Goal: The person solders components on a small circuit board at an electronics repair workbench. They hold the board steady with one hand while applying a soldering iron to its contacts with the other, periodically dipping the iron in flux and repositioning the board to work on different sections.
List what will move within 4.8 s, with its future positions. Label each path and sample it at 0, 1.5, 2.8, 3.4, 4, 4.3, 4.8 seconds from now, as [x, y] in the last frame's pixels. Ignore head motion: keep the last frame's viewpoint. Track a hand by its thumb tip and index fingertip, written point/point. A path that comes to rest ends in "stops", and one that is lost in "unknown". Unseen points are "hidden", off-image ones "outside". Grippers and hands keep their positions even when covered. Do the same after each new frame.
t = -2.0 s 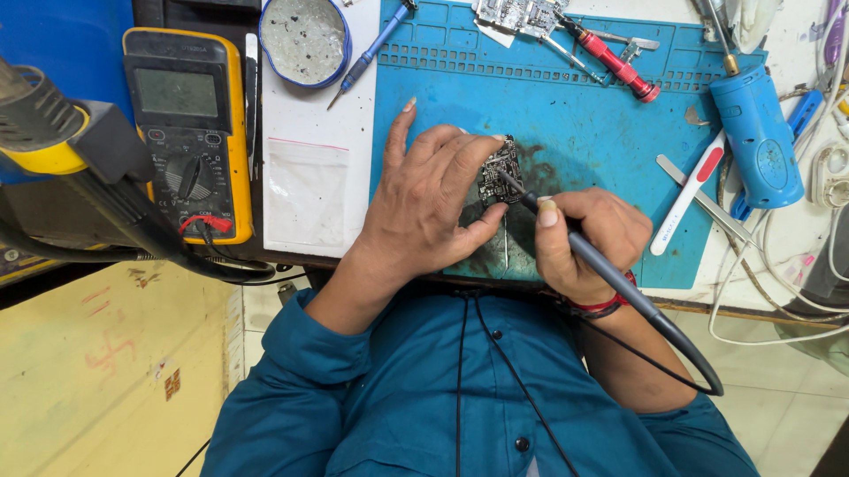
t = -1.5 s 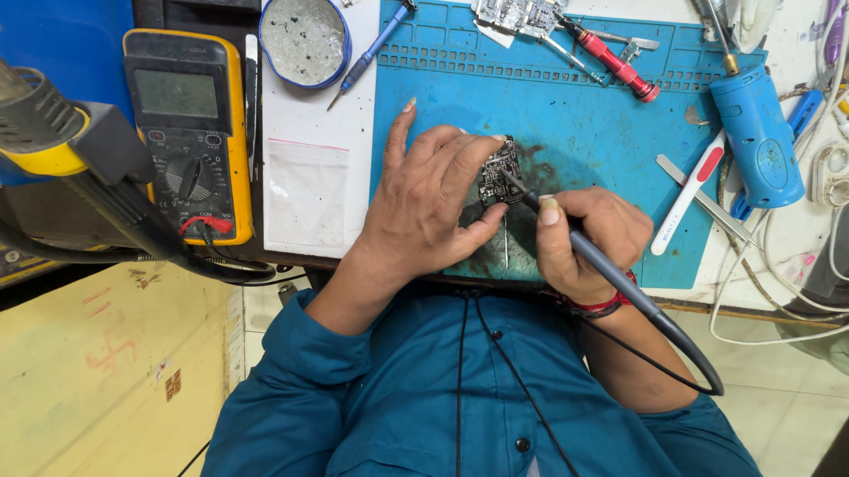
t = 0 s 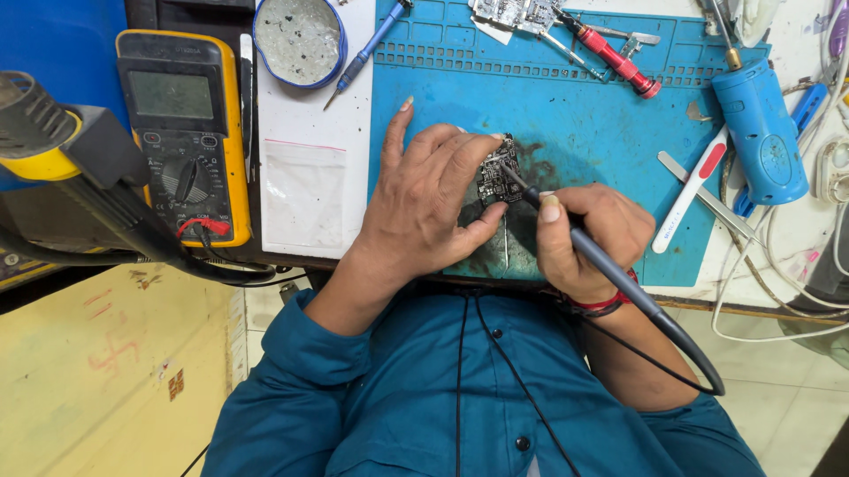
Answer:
grey soldering iron: [592, 252] [593, 252] [599, 251] [612, 238] [594, 249] stops
right hand: [547, 196]/[557, 202] [550, 196]/[558, 203] [559, 193]/[567, 203] [563, 197]/[600, 180] [550, 204]/[563, 206] stops

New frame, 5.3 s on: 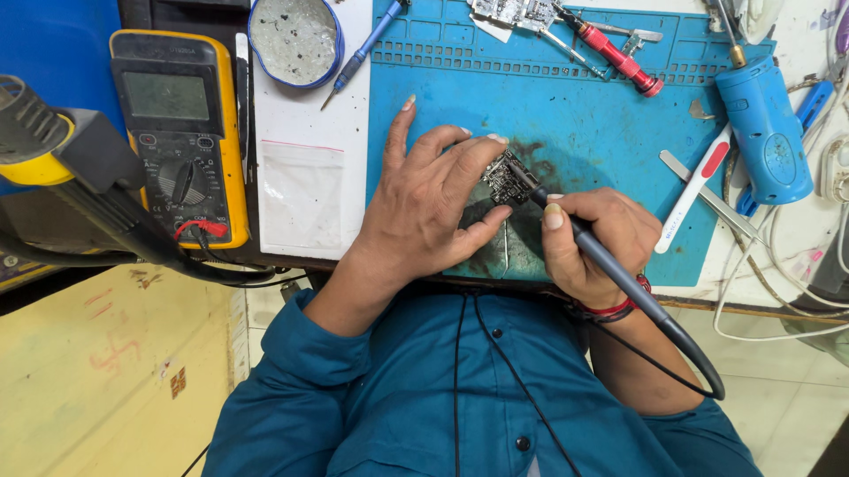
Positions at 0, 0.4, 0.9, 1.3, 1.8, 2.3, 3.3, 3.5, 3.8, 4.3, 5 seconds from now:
small black circuit board: [507, 178] [506, 178] [507, 179] [506, 178] [508, 178] [507, 177] [507, 177] [506, 177] [510, 178] [519, 184] [521, 201]
grey soldering iron: [597, 249] [594, 251] [596, 250] [596, 250] [596, 250] [594, 251] [593, 252] [592, 251] [604, 257] outside [626, 278]
left hand: [507, 213]/[500, 138] [507, 214]/[500, 139] [507, 213]/[500, 141] [507, 214]/[500, 142] [507, 213]/[500, 141] [506, 212]/[499, 144] [506, 212]/[499, 144] [506, 211]/[499, 142] [505, 213]/[501, 144] [495, 209]/[517, 146] [507, 216]/[516, 159]
right hand: [550, 204]/[564, 206] [549, 204]/[563, 206] [552, 203]/[567, 206] [551, 203]/[566, 205] [550, 204]/[565, 207] [550, 204]/[563, 207] [547, 203]/[561, 206] [549, 201]/[563, 204] [556, 200]/[567, 197] outside [578, 218]/[581, 224]

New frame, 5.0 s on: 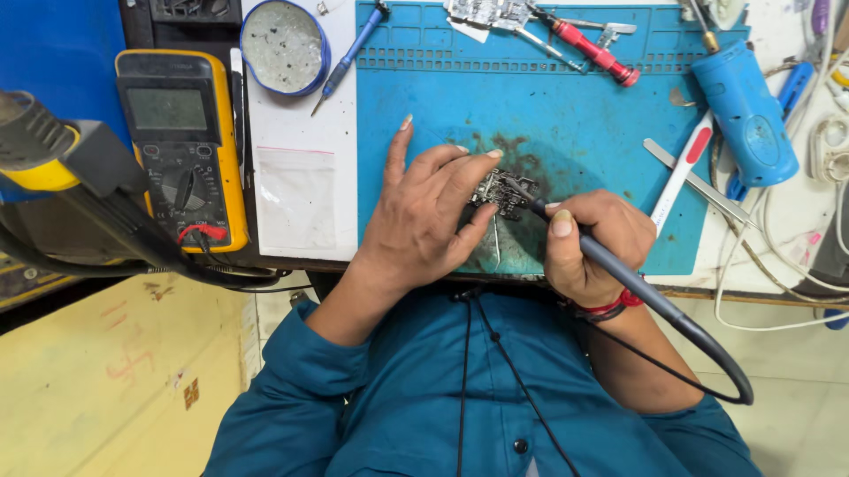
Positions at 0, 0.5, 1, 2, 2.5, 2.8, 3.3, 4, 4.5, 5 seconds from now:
grey soldering iron: [610, 262] [602, 260] [594, 261] [590, 263] [589, 263] [590, 262] [619, 253] [597, 257] [595, 258] [604, 262]
right hand: [560, 206]/[565, 212] [549, 206]/[559, 211] [545, 206]/[554, 211] [544, 208]/[555, 213] [544, 207]/[555, 213] [546, 208]/[557, 213] [550, 213]/[573, 194] [543, 204]/[551, 205] [540, 206]/[551, 209] [551, 206]/[558, 214]

